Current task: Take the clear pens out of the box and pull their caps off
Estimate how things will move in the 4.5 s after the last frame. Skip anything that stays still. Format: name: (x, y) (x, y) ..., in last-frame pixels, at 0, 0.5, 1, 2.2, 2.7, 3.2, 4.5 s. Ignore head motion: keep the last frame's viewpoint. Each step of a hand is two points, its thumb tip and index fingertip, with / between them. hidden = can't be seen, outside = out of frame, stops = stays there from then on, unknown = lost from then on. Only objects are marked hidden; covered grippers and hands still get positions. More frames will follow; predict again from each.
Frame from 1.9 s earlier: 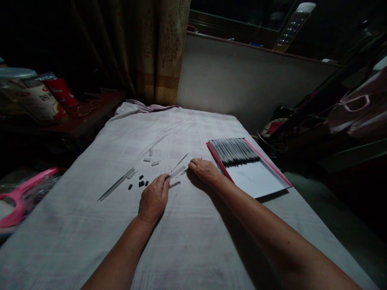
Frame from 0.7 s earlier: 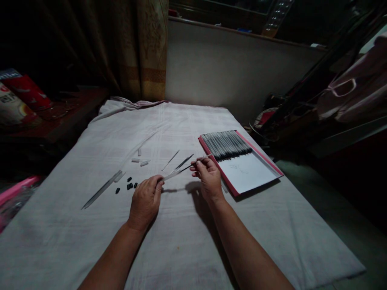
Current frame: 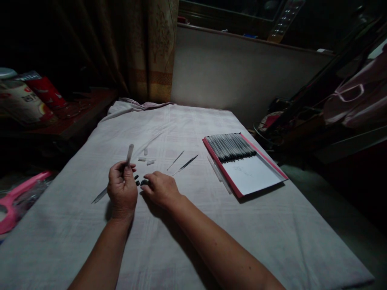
clear pen barrel: (129, 158) (161, 168) (180, 181) stops
black pen end plug: (143, 183) (171, 181) (197, 179) (194, 184) stops
left hand: (128, 167)/(127, 164) (155, 175)/(156, 170) (173, 185)/(175, 181) stops
right hand: (142, 187)/(144, 183) (173, 182)/(168, 180) (198, 180)/(197, 177) (195, 182)/(193, 189) (194, 182)/(194, 188) (195, 184)/(193, 181) (195, 182)/(195, 185)

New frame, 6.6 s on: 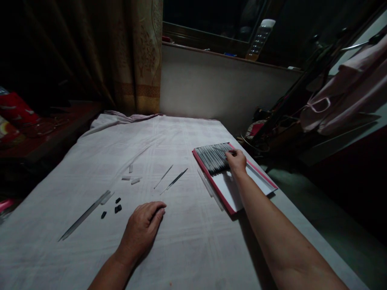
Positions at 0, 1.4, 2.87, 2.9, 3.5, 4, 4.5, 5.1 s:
clear pen barrel: (230, 151) (186, 185) (179, 202) (178, 202) (165, 209) (164, 210) (163, 203) (226, 154)
clear pen cap: (135, 180) (135, 180) (164, 207) (164, 207) (146, 208) (147, 210) (145, 202) hidden
left hand: (162, 210)/(164, 207) (150, 200)/(151, 196) (163, 209)/(163, 206) (163, 209)/(164, 206) (144, 203)/(146, 209) (145, 203)/(146, 210) (141, 197)/(145, 199) (154, 199)/(153, 199)
right hand: (225, 152)/(227, 152) (199, 182)/(201, 185) (193, 192)/(194, 198) (193, 193)/(193, 198) (182, 203)/(183, 223) (179, 204)/(181, 225) (181, 202)/(180, 216) (230, 159)/(228, 159)

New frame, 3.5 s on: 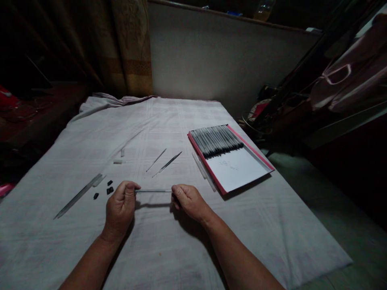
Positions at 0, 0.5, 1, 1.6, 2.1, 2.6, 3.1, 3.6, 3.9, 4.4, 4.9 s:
clear pen barrel: (154, 191) (153, 192) (152, 185) (222, 136) (220, 139) (231, 132) hidden hidden hidden hidden hidden
clear pen barrel: (200, 167) (200, 167) (200, 167) (200, 167) (200, 167) (200, 167) (197, 164) (195, 161) (194, 159) (189, 165) (192, 171)
left hand: (132, 185)/(136, 191) (133, 185)/(136, 192) (128, 179)/(135, 181) (142, 182)/(143, 181) (144, 182)/(146, 183) (143, 182)/(144, 183) (135, 179)/(141, 183) (118, 175)/(123, 182) (121, 176)/(127, 182) (136, 179)/(137, 179) (148, 165)/(148, 167)
right hand: (170, 185)/(172, 203) (168, 186)/(171, 206) (169, 184)/(170, 197) (226, 141)/(224, 141) (221, 143)/(221, 143) (235, 137)/(231, 136) (169, 161)/(166, 161) (164, 160)/(162, 156) (195, 168)/(195, 165) (185, 167)/(185, 167) (187, 172)/(189, 173)

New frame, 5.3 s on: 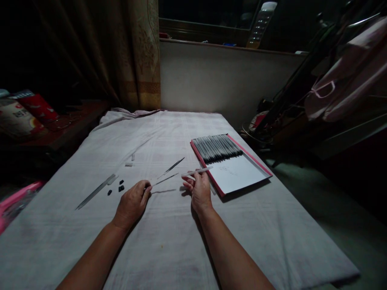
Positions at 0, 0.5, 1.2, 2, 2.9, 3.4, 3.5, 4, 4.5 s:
clear pen barrel: (198, 171) (195, 172) (174, 182) (112, 162) (163, 185) (163, 187) stops
black ink refill: (164, 180) (167, 182) (161, 190) hidden hidden hidden hidden hidden hidden
black pen end plug: (121, 182) (121, 182) (121, 182) hidden (176, 177) (177, 178) (177, 179) (180, 185) (181, 179)
left hand: (148, 188)/(148, 190) (151, 189)/(151, 191) (161, 194)/(163, 189) (114, 178)/(114, 176) (147, 195)/(148, 193) stops
right hand: (193, 169)/(196, 171) (190, 170)/(193, 171) (167, 184)/(171, 184) unknown

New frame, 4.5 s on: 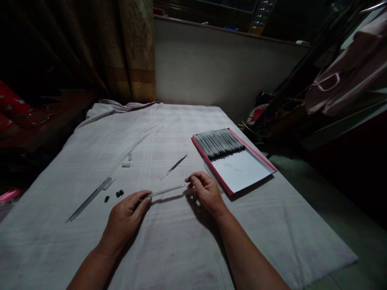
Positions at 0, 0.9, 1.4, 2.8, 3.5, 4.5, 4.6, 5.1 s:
clear pen barrel: (166, 191) (156, 197) (161, 200) (163, 202) (163, 202) (163, 199) (163, 196) (159, 192)
black pen end plug: (189, 180) (170, 192) (166, 197) (166, 200) (166, 200) (175, 194) (175, 192) (168, 185)
left hand: (151, 198)/(150, 195) (156, 202)/(162, 190) (160, 204)/(166, 197) (161, 209)/(166, 201) (161, 208)/(166, 201) (155, 203)/(154, 204) (155, 202)/(154, 202) (153, 200)/(155, 199)
right hand: (190, 177)/(188, 182) (171, 194)/(168, 190) (169, 199)/(163, 197) (170, 203)/(167, 202) (170, 202)/(168, 201) (175, 192)/(177, 194) (174, 191)/(176, 190) (166, 190)/(168, 190)

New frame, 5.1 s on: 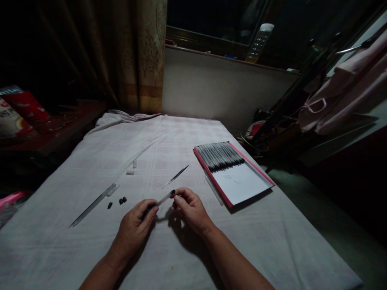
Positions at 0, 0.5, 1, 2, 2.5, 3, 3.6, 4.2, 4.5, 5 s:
clear pen barrel: (162, 201) (208, 158) (205, 151) hidden hidden hidden hidden hidden hidden hidden
black pen end plug: (172, 193) (212, 141) hidden hidden hidden hidden hidden hidden hidden hidden
clear pen barrel: (214, 190) (214, 190) (214, 190) (188, 196) (159, 195) (148, 191) (154, 193) (149, 192) (141, 192) (127, 181)
black ink refill: (177, 176) (177, 176) (177, 176) (177, 176) (177, 176) (173, 174) (181, 168) (172, 169) (164, 167) hidden
left hand: (157, 208)/(158, 207) (155, 207)/(158, 210) (151, 203)/(153, 205) (154, 208)/(157, 198) (149, 205)/(152, 201) (147, 202)/(148, 201) (148, 203)/(151, 200) (144, 202)/(147, 198) (139, 199)/(142, 194) (129, 193)/(131, 189)
right hand: (170, 199)/(171, 199) (204, 148)/(203, 152) (205, 148)/(206, 150) (192, 195)/(191, 197) (175, 180)/(172, 179) (178, 177)/(178, 177) (184, 162)/(195, 142) (173, 163)/(185, 142) (165, 160)/(171, 145) (131, 176)/(129, 172)

